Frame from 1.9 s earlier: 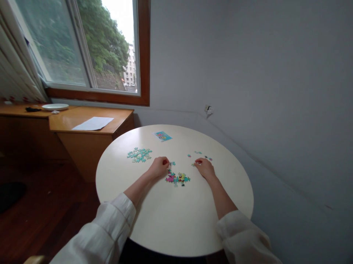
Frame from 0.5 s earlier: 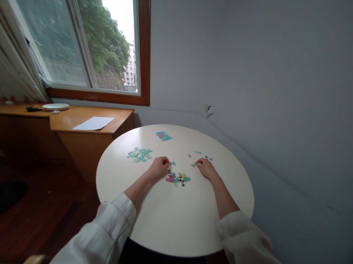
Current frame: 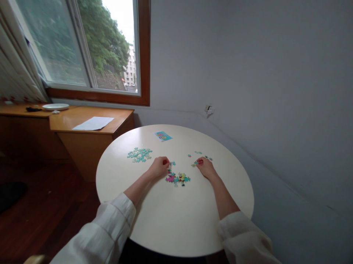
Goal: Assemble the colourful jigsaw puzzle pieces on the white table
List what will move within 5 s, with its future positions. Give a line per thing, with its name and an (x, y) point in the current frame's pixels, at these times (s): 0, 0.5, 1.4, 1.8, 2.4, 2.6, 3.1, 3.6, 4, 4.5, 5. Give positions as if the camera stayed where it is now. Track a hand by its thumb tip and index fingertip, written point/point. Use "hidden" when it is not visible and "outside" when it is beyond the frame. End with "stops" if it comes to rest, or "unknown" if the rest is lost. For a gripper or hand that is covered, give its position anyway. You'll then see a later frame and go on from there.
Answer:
teal and green jigsaw piece: (196, 163) (195, 161) (194, 156) (192, 156) (180, 162) (177, 164) (176, 166) (176, 167) (177, 168) stops
left hand: (167, 164)/(169, 166) (167, 165)/(169, 167) (167, 165)/(169, 167) (167, 164)/(170, 167) (169, 164)/(171, 166) (171, 165)/(173, 166) (173, 167)/(175, 169) stops
right hand: (197, 165)/(196, 162) (196, 162)/(194, 161) (195, 157)/(193, 155) (193, 159)/(189, 156) (182, 164)/(181, 160) (178, 166)/(179, 164) (177, 169)/(177, 166) (177, 169)/(176, 167) (177, 167)/(177, 168) stops

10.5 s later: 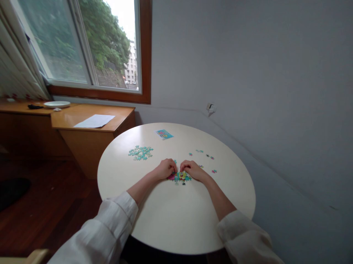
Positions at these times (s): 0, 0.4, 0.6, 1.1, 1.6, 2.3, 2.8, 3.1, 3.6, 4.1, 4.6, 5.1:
left hand: (171, 170)/(177, 174) (171, 169)/(177, 174) (171, 169)/(177, 173) (167, 162)/(171, 163) (169, 165)/(174, 162) (171, 166)/(175, 167) (171, 166)/(175, 167) (172, 166)/(174, 166) stops
right hand: (185, 170)/(181, 173) (185, 170)/(181, 172) (185, 169)/(181, 172) (185, 167)/(181, 169) (186, 166)/(182, 167) (184, 165)/(180, 166) (181, 165)/(177, 162) stops

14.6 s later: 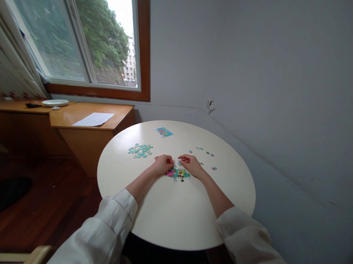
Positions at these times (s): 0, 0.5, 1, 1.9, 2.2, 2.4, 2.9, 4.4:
light blue jigsaw piece: (179, 162) (179, 162) (177, 167) (177, 168) stops

